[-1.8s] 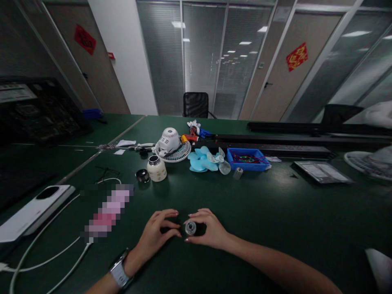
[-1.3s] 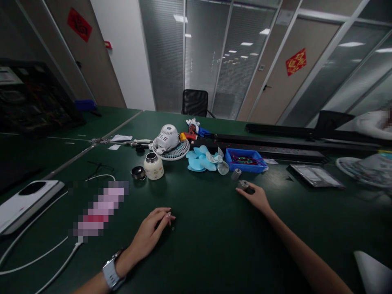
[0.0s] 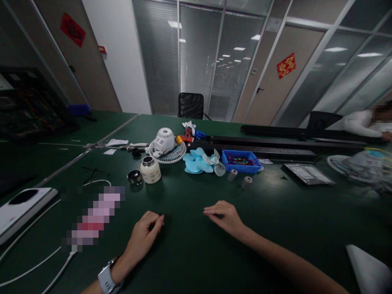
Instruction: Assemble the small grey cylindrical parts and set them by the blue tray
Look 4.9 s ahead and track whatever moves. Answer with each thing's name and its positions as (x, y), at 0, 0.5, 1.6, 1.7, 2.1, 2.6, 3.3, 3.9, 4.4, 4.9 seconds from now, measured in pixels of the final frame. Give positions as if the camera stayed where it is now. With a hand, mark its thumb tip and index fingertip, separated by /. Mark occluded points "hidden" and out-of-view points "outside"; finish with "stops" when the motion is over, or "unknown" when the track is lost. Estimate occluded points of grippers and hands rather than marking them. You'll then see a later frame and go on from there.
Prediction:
small grey metal cylinder: (233, 175) (233, 175) (234, 175) (232, 180) (194, 231) (195, 233) (224, 190) (229, 181) (233, 175) (233, 175)
tiny metal gear: (204, 212) (248, 175) hidden hidden hidden hidden hidden hidden hidden hidden
tiny metal gear: hidden hidden hidden hidden hidden hidden hidden (174, 230) (174, 230) (221, 171)
left hand: (164, 217)/(161, 231) (165, 220)/(162, 232) (167, 219)/(162, 233) (167, 219)/(163, 232) (187, 232)/(192, 226) (185, 228)/(187, 220) (175, 236)/(176, 217) (162, 216)/(167, 213) (161, 217)/(166, 218) (162, 218)/(167, 218)
right hand: (209, 214)/(204, 212) (251, 177)/(248, 175) (230, 175)/(235, 165) (228, 182)/(231, 169) (191, 243)/(191, 215) (191, 246)/(189, 227) (221, 194)/(221, 187) (221, 184)/(222, 174) (176, 233)/(175, 223) (222, 174)/(221, 172)

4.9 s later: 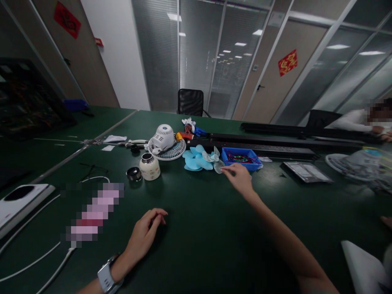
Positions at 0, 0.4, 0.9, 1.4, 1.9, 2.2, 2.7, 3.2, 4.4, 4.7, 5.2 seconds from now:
small grey metal cylinder: (245, 180) (245, 180) (245, 180) (246, 180) (184, 235) (182, 235) (199, 228) (251, 181) stops
tiny metal gear: (221, 168) (234, 167) (233, 167) hidden hidden hidden hidden hidden hidden hidden hidden
left hand: (162, 214)/(167, 215) (162, 215)/(168, 215) (162, 215)/(167, 215) (163, 215)/(168, 215) (177, 239)/(183, 227) (177, 233)/(178, 229) (172, 235)/(174, 210) (172, 234)/(175, 213) (165, 217)/(167, 224) (165, 217)/(167, 225) (166, 218)/(167, 227)
right hand: (222, 171)/(221, 170) (237, 166)/(235, 167) (236, 168)/(236, 166) (242, 187)/(241, 178) (180, 247)/(179, 229) (177, 249)/(178, 231) (196, 242)/(196, 225) (244, 181)/(249, 177) (253, 173)/(252, 174) (252, 175)/(251, 175) (231, 171)/(235, 159)

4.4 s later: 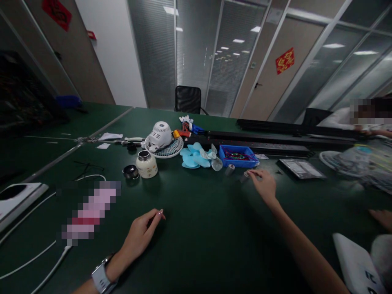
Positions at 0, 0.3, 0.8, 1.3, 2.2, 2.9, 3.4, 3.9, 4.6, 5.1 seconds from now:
small grey metal cylinder: (230, 170) (230, 170) (230, 169) (195, 224) (194, 222) (232, 167) stops
tiny metal gear: hidden hidden hidden hidden hidden (170, 229) (170, 229) (174, 218) (234, 164) (234, 164)
left hand: (163, 214)/(165, 220) (163, 214)/(165, 221) (164, 215)/(165, 224) (176, 227)/(181, 217) (174, 232)/(174, 213) (165, 219)/(169, 213) (158, 212)/(159, 209) (157, 213)/(159, 213) (162, 217)/(163, 220) (162, 218)/(163, 221)
right hand: (251, 170)/(249, 171) (249, 172)/(248, 172) (229, 168)/(233, 157) (195, 236)/(192, 200) (194, 233)/(191, 218) (233, 171)/(229, 163) (171, 235)/(171, 226) (177, 220)/(176, 216) (237, 164)/(235, 164) (237, 164)/(235, 164)

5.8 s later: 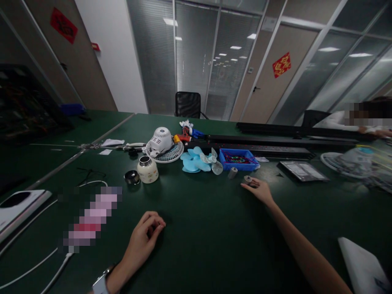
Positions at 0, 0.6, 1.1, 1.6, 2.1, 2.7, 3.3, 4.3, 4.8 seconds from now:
small grey metal cylinder: (247, 181) (195, 237) (194, 238) (236, 205) (244, 178) stops
tiny metal gear: hidden hidden hidden hidden (168, 236) (167, 232) (196, 205) (245, 172) hidden
left hand: (162, 224)/(163, 227) (196, 238)/(199, 230) (186, 238)/(181, 238) (173, 236)/(172, 222) (162, 219)/(168, 221) (159, 222)/(165, 226) (160, 222)/(165, 226) (162, 224)/(166, 228) (163, 224)/(167, 229)
right hand: (243, 186)/(244, 179) (191, 251)/(192, 236) (189, 251)/(190, 233) (232, 211)/(233, 202) (243, 183)/(257, 172) (169, 235)/(168, 230) (198, 206)/(196, 203) (247, 173)/(246, 172) (231, 171)/(237, 171)

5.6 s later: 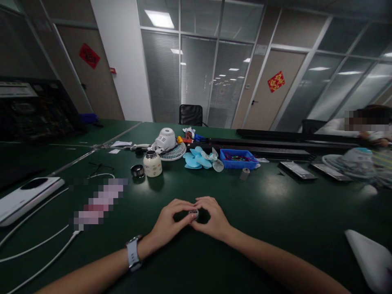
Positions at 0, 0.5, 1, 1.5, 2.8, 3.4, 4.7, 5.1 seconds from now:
small grey metal cylinder: (244, 174) (244, 174) (244, 174) (244, 174) hidden hidden (191, 216) (191, 214)
small grey metal cylinder: (194, 215) (194, 214) (222, 182) (229, 174) stops
tiny metal gear: hidden hidden hidden (176, 216) (230, 167) (230, 166) hidden hidden
left hand: (194, 215)/(198, 209) (177, 217)/(179, 214) (176, 216)/(179, 209) (170, 203)/(173, 206) (171, 205)/(173, 209) (171, 206)/(173, 209) (194, 214)/(198, 203) (185, 208)/(186, 193)
right hand: (193, 222)/(194, 212) (191, 226)/(194, 213) (219, 187)/(221, 182) (208, 197)/(211, 181) (232, 169)/(228, 167) (232, 169)/(228, 166) (187, 224)/(186, 212) (187, 227)/(187, 213)

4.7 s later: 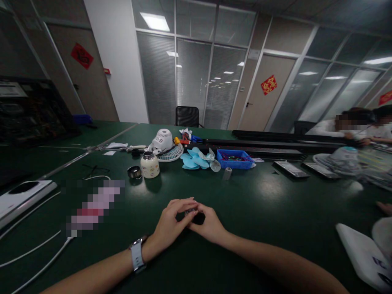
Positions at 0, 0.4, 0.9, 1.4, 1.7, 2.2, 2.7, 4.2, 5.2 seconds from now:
small grey metal cylinder: (190, 215) (190, 213) (210, 204) (242, 179) stops
small grey metal cylinder: (227, 174) (227, 174) (227, 174) (227, 174) (227, 174) (227, 174) (227, 174) (191, 219) (207, 199)
tiny metal gear: hidden hidden hidden (173, 215) (173, 215) (221, 180) (243, 173) hidden hidden
left hand: (193, 213)/(197, 203) (184, 208)/(185, 193) (177, 220)/(180, 200) (169, 202)/(173, 199) (164, 199)/(169, 201) (165, 201)/(170, 203) (166, 201)/(170, 203) (188, 225)/(186, 208) (174, 229)/(174, 204)
right hand: (186, 224)/(185, 212) (186, 226)/(186, 213) (205, 213)/(205, 203) (239, 182)/(250, 170) (193, 215)/(191, 199) (222, 183)/(221, 180) (245, 173)/(244, 173) (190, 232)/(188, 216) (205, 206)/(206, 197)

